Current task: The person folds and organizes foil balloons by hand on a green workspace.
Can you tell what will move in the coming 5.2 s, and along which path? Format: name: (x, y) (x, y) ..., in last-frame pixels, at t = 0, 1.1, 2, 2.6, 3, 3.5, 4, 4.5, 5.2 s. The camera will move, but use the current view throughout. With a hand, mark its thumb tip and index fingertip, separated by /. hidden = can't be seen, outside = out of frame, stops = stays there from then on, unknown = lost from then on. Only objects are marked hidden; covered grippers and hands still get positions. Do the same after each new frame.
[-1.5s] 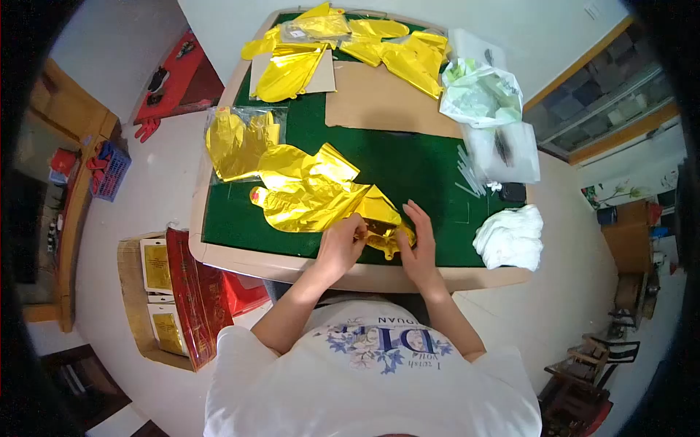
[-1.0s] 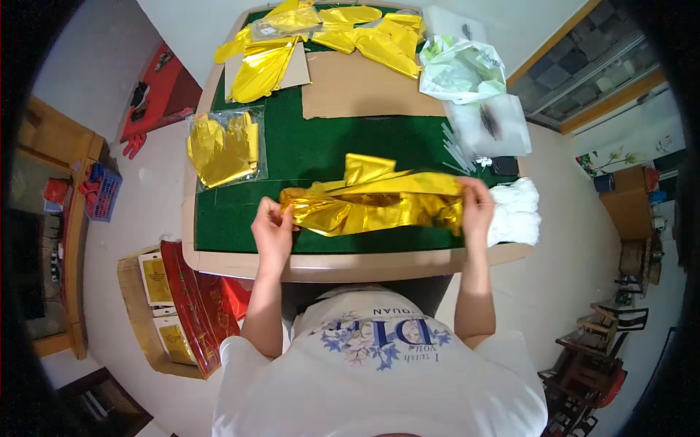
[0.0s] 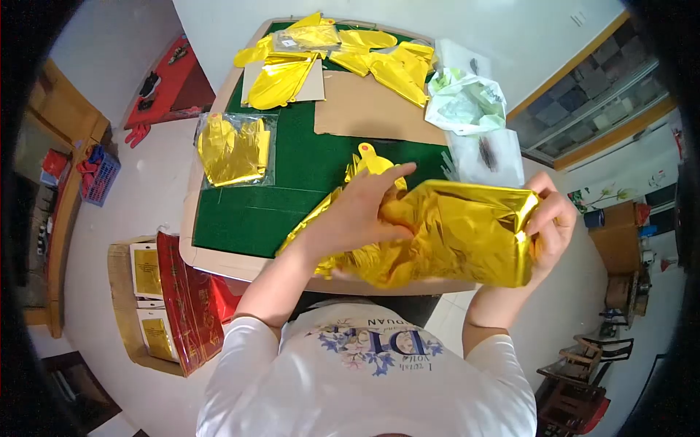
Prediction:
gold foil balloon: (459, 233) (383, 203) (391, 222) (360, 218) (345, 222) (353, 212) (363, 218) (359, 206) (235, 157)
left hand: (404, 235)/(411, 164) (332, 207)/(341, 187) (319, 205)/(337, 204) (357, 230)/(359, 219) (348, 229)/(347, 215) (337, 227)/(335, 206) (349, 228)/(345, 221) (335, 240)/(328, 242) (227, 166)/(206, 145)
right hand: (527, 216)/(524, 230) (408, 217)/(385, 201) (414, 218)/(401, 212) (443, 190)/(454, 171) (383, 236)/(381, 200) (410, 211)/(425, 171) (388, 237)/(390, 190) (404, 212)/(400, 192) (409, 213)/(406, 207)

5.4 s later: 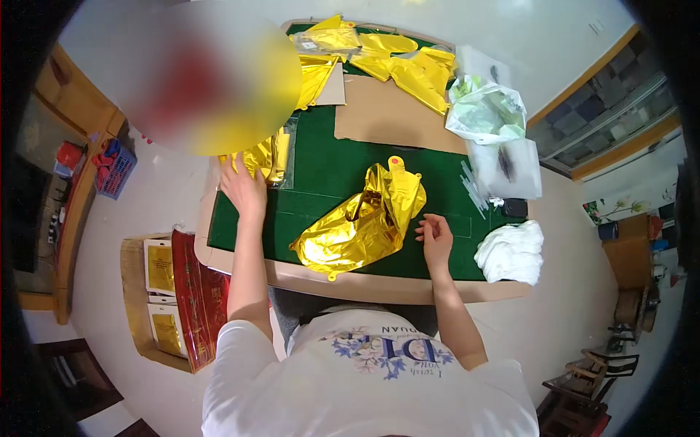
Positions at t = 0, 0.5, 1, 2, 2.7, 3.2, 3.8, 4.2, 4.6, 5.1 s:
gold foil letter A balloon: (361, 222) (361, 222) (361, 222) (361, 222) (371, 229) (411, 195) (412, 191) (415, 186) stops
left hand: (254, 171)/(237, 152) (309, 207)/(309, 207) (310, 208)/(309, 208) (310, 207)/(309, 207) (302, 201)/(304, 200) (316, 186)/(324, 184) (375, 202)/(355, 177) (354, 181)/(340, 169) (347, 187)/(341, 166) (346, 187)/(342, 167)
right hand: (427, 222)/(424, 216) (417, 245)/(397, 234) (417, 244)/(401, 228) (417, 244)/(401, 227) (412, 219)/(412, 221) (442, 188)/(442, 195) (436, 182)/(445, 188) (444, 180)/(454, 184) (443, 189)/(450, 177) (428, 191)/(437, 189)

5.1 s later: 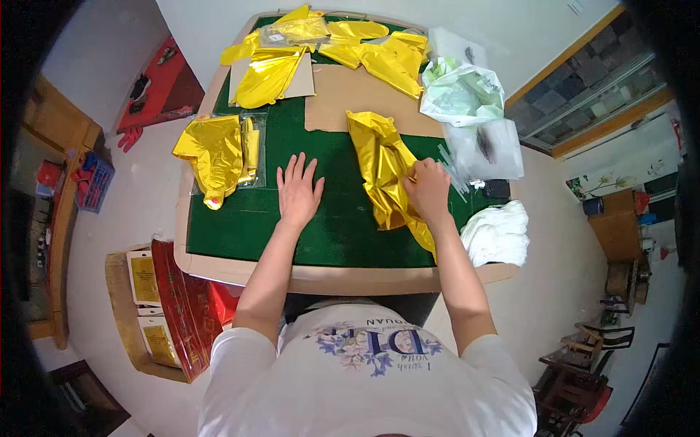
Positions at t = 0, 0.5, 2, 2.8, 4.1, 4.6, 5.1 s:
gold foil letter A balloon: (387, 175) (367, 186) (342, 105) stops
gold foil balloon: hidden hidden (393, 48) (328, 166) (378, 177) (350, 141) (356, 192)
gold foil balloon: (396, 60) (396, 60) (405, 34) (360, 245) (410, 138) (462, 126) (365, 149)
left hand: (319, 180)/(313, 160) (290, 159)/(288, 148) (357, 149)/(355, 137) (321, 127)/(351, 118) (370, 146)/(365, 161) (330, 127)/(342, 125) (343, 159)/(350, 153)
right hand: (404, 178)/(414, 176) (389, 204)/(387, 184) (406, 64)/(417, 59) (411, 218)/(392, 206) (448, 140)/(439, 145) (505, 116)/(494, 107) (376, 161)/(378, 149)

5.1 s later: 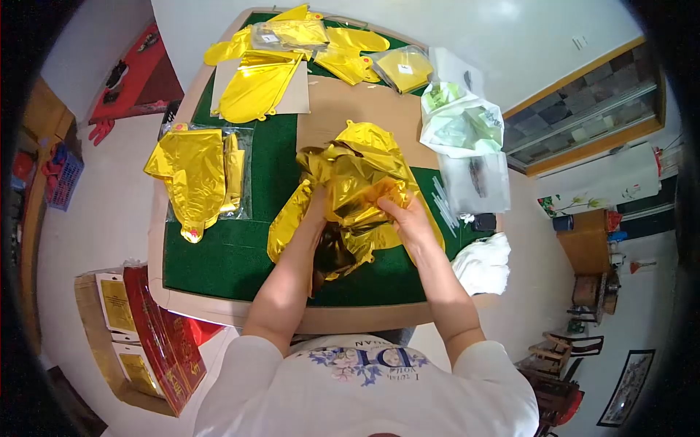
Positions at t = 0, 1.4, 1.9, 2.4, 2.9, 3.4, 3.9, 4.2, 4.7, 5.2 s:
gold foil balloon: (341, 219) (298, 210) (305, 212) (341, 231) (361, 215) (361, 214) (365, 231) (369, 229) (368, 224) (365, 217)
gold foil balloon: (366, 186) (444, 61) (430, 75) stops
left hand: (330, 183)/(337, 175) (283, 154)/(308, 149) (289, 157)/(317, 151) (363, 202)/(361, 205) (350, 185)/(350, 177) (338, 189)/(347, 174) (341, 191)/(348, 168) (342, 190)/(345, 164) (353, 195)/(352, 169) (351, 185)/(347, 157)
right hand: (378, 202)/(380, 187) (465, 51)/(470, 49) (419, 121)/(417, 117) (376, 236)/(385, 202) (406, 253)/(408, 241) (377, 229)/(384, 212) (393, 228)/(392, 206) (370, 228)/(368, 205) unknown

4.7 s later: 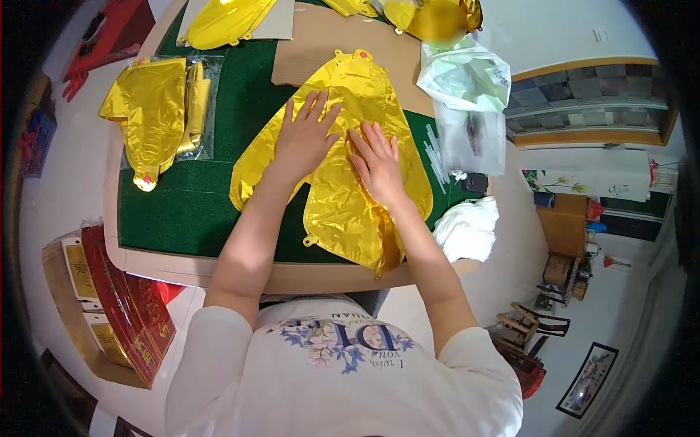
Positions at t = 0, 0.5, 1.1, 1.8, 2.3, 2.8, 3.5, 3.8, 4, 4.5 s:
gold foil balloon: (350, 169) (347, 161) (349, 155) stops
left hand: (335, 134)/(337, 104) (334, 123)/(332, 90) unknown

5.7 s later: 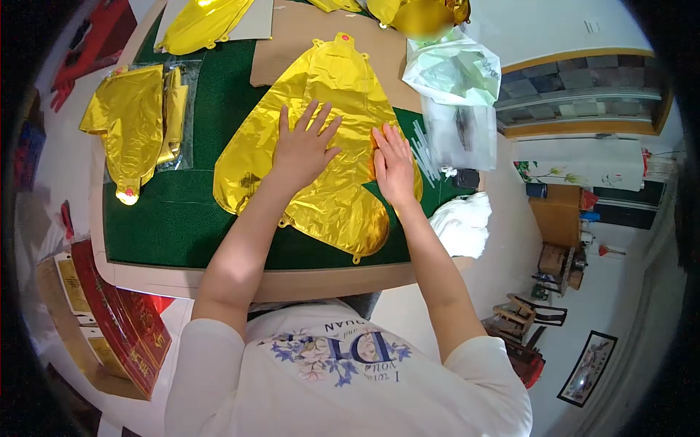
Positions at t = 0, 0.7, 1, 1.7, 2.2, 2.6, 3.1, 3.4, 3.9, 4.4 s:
folded gold foil balloon: (205, 23) (205, 23) (203, 25) (219, 20) (223, 5) (217, 6) (203, 17) stops
left hand: (337, 148)/(338, 117) (289, 97)/(291, 78) (193, 49)/(200, 33) (195, 30)/(191, 27) (199, 35)/(206, 28) (199, 39)/(199, 30) (292, 120)/(291, 109) (266, 106)/(266, 93) (235, 89)/(232, 74) (222, 77)/(214, 68)
right hand: (379, 152)/(376, 131) (379, 151)/(376, 130) (379, 152)/(376, 131) (379, 152)/(376, 131) (378, 152)/(375, 131) (379, 151)/(376, 130) (379, 152)/(375, 130) (379, 150)/(377, 129) (394, 129)/(391, 113) (204, 54)/(190, 38)

